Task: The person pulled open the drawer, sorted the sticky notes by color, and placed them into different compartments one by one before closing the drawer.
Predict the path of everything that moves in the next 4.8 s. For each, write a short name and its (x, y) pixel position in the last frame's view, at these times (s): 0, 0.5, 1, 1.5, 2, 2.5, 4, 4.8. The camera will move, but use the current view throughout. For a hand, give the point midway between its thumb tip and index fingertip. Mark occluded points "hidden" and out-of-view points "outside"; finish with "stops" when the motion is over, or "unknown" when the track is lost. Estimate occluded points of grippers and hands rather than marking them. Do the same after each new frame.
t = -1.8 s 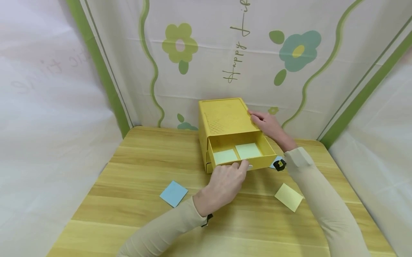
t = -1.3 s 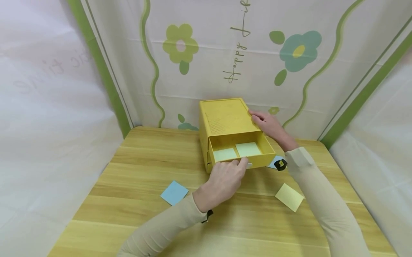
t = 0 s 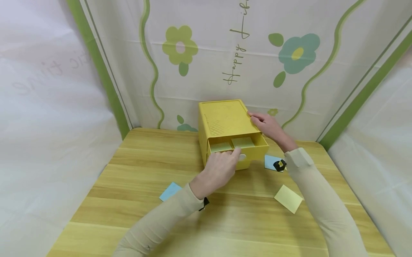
yellow undivided drawer with white handle: (242, 163) (242, 163) (242, 163) (242, 163) (242, 163) (242, 163) (242, 163) (235, 156)
left hand: (234, 159) (235, 156) (233, 156) (232, 152) (229, 148) (229, 147) (233, 155) (229, 158)

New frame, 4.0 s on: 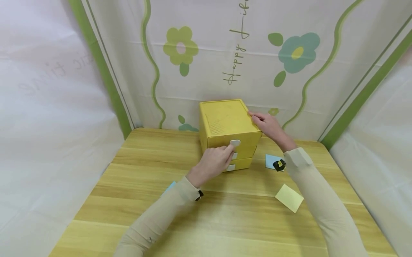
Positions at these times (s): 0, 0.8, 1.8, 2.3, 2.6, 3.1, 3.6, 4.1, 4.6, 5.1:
yellow undivided drawer with white handle: (234, 155) (233, 154) (233, 154) (233, 154) (234, 154) (234, 155) (234, 157) (235, 159) (235, 160) (237, 163)
left hand: (233, 154) (229, 157) (227, 158) (228, 160) (228, 159) (230, 160) (231, 164) (233, 167) (234, 170) (238, 179)

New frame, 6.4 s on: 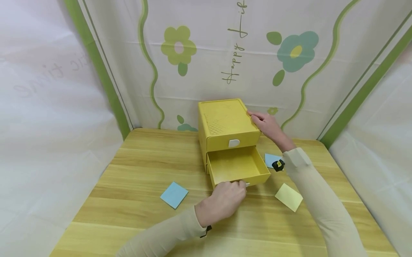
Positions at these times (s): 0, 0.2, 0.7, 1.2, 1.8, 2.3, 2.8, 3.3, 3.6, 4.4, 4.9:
left hand: (240, 194) (240, 194) (247, 192) (237, 183) (203, 159) (184, 162) (182, 177) (177, 190) (176, 193) (175, 195) (175, 186)

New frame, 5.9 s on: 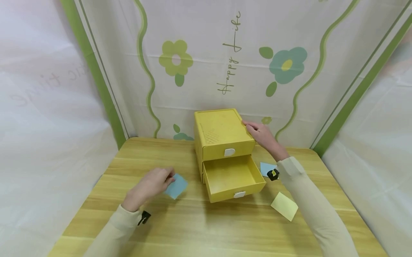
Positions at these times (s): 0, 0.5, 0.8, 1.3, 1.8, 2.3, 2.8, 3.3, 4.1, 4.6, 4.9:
blue sticky note pad: (175, 186) (186, 176) (194, 174) (214, 171) (225, 174) (232, 175) (240, 173) (246, 172) (247, 173) (245, 175) (244, 175)
left hand: (173, 182) (182, 173) (190, 171) (206, 168) (218, 171) (225, 173) (234, 170) (240, 167) (238, 175) (235, 181) (235, 182)

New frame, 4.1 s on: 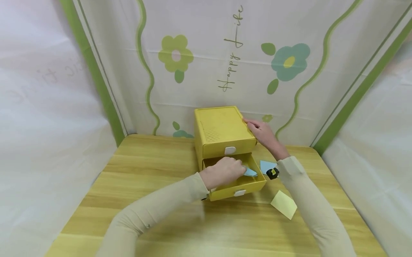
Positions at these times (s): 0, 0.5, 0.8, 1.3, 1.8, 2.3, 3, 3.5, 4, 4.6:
left hand: (239, 174) (235, 180) (235, 181) (235, 176) (237, 173) (242, 178) (244, 193) (238, 196) (240, 194) (235, 198)

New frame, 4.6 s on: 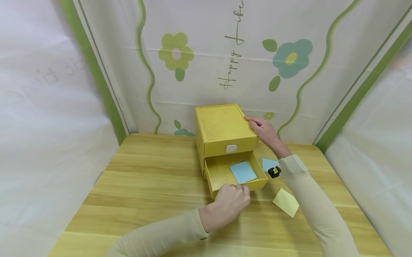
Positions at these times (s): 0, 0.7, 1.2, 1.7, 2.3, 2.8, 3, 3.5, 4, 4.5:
yellow undivided drawer with white handle: (235, 173) (234, 172) (234, 170) (232, 167) (231, 164) (231, 164) (232, 166) stops
left hand: (237, 196) (234, 191) (233, 189) (231, 181) (232, 173) (231, 174) (231, 179) (231, 182) (231, 167) (225, 142)
right hand: (247, 118) (247, 118) (248, 118) (248, 118) (247, 118) (247, 118) (248, 118) (247, 118) (249, 118) (253, 125)

